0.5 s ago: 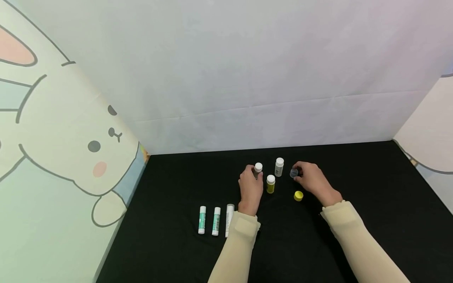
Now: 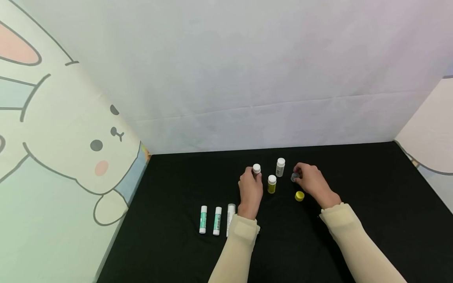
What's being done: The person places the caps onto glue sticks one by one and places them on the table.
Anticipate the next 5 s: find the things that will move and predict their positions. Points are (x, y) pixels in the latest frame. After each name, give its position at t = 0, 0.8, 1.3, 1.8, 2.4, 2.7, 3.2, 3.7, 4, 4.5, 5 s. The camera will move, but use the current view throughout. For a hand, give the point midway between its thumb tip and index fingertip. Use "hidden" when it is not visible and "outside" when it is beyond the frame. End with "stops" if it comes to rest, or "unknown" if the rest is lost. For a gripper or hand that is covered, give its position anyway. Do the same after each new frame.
white glue stick: (256, 172) (256, 174) (255, 173) (253, 177) (254, 182) (253, 184) (253, 189) (254, 193) (254, 195) (255, 199) (256, 201)
clear plastic cap: (294, 177) (296, 177) (298, 176) (299, 175) (299, 178) (299, 179) (297, 182) (294, 185) (293, 185) (289, 189) (284, 191)
left hand: (259, 172) (259, 175) (257, 174) (256, 177) (255, 182) (255, 185) (255, 190) (256, 195) (256, 197) (258, 200) (259, 203)
right hand: (297, 177) (299, 176) (300, 174) (302, 174) (302, 177) (302, 178) (301, 181) (298, 184) (297, 185) (293, 189) (287, 191)

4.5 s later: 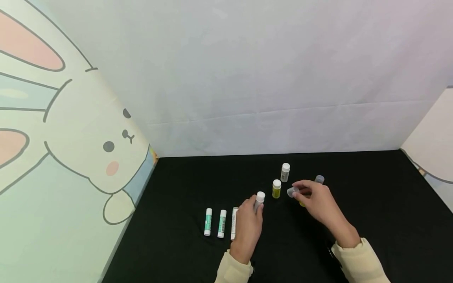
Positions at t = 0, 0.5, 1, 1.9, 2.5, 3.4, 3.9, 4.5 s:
white glue stick: (259, 201) (260, 203) (261, 206) (264, 209) (265, 209) stops
clear plastic cap: (292, 192) (287, 194) (283, 195) (275, 199) (275, 202) (274, 203) stops
left hand: (261, 203) (263, 205) (265, 207) (268, 211) (270, 211) (270, 212) (272, 215) (272, 216)
right hand: (296, 192) (291, 195) (286, 196) (277, 201) (276, 203) (274, 205) stops

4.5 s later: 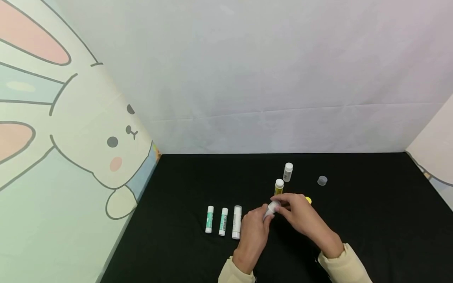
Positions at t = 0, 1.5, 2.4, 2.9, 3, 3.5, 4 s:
white glue stick: (270, 211) (260, 210) (255, 212) stops
clear plastic cap: (275, 205) (264, 202) (257, 205) (254, 205) stops
left hand: (273, 216) (264, 215) (255, 220) (254, 221) stops
right hand: (275, 208) (261, 205) (254, 207) (252, 208) (252, 209) (252, 210) (252, 212)

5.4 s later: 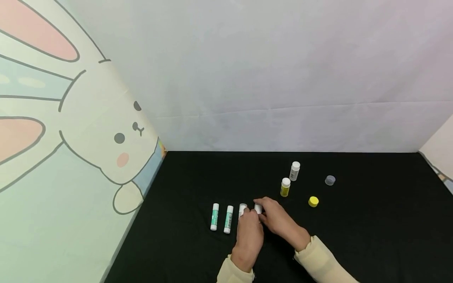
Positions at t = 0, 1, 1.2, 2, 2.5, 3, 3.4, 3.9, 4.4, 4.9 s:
left hand: (258, 222) (265, 211) (268, 209) (275, 204) (279, 202) (281, 199) (282, 197) (285, 193) (287, 190) (287, 189)
right hand: (258, 210) (268, 211) (273, 211) (291, 208) (301, 204) (309, 200) (314, 200) stops

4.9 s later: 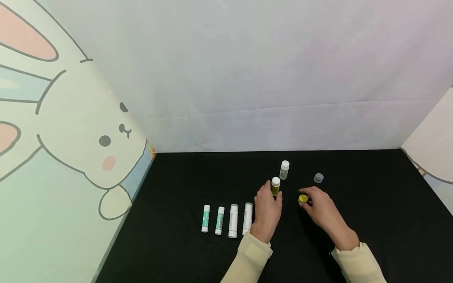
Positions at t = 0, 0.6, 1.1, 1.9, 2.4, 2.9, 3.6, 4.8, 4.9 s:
yellow glue stick: (275, 186) (275, 187) (275, 186) (278, 189) (278, 192) (280, 197) (278, 201) (276, 209) (275, 209)
yellow cap: (303, 199) (303, 199) (303, 200) (301, 201) (299, 198) (297, 195) (295, 194) (290, 193) (289, 194)
left hand: (277, 188) (279, 188) (280, 189) (283, 193) (283, 197) (284, 202) (283, 206) (281, 215) (281, 216)
right hand: (303, 199) (302, 201) (304, 202) (304, 202) (302, 198) (301, 196) (299, 195) (293, 196) (292, 196)

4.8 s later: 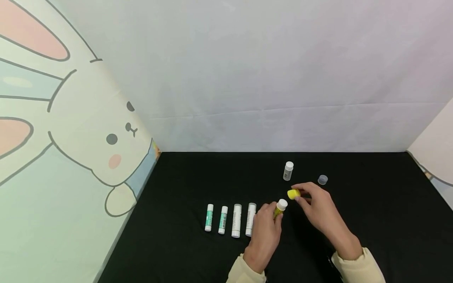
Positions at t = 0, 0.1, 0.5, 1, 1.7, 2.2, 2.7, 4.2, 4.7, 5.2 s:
yellow glue stick: (279, 209) (279, 209) (278, 211) (276, 212) (275, 214) (275, 215) (276, 214) (272, 220) (273, 222) (269, 216)
yellow cap: (294, 193) (293, 193) (289, 196) (286, 200) (281, 204) (280, 208) (281, 207) (277, 214) (277, 217) (276, 211)
left hand: (285, 216) (284, 216) (282, 216) (281, 218) (280, 220) (280, 219) (281, 218) (277, 224) (278, 226) (276, 219)
right hand: (297, 196) (296, 196) (292, 197) (288, 202) (282, 206) (280, 210) (281, 209) (277, 216) (277, 218) (275, 214)

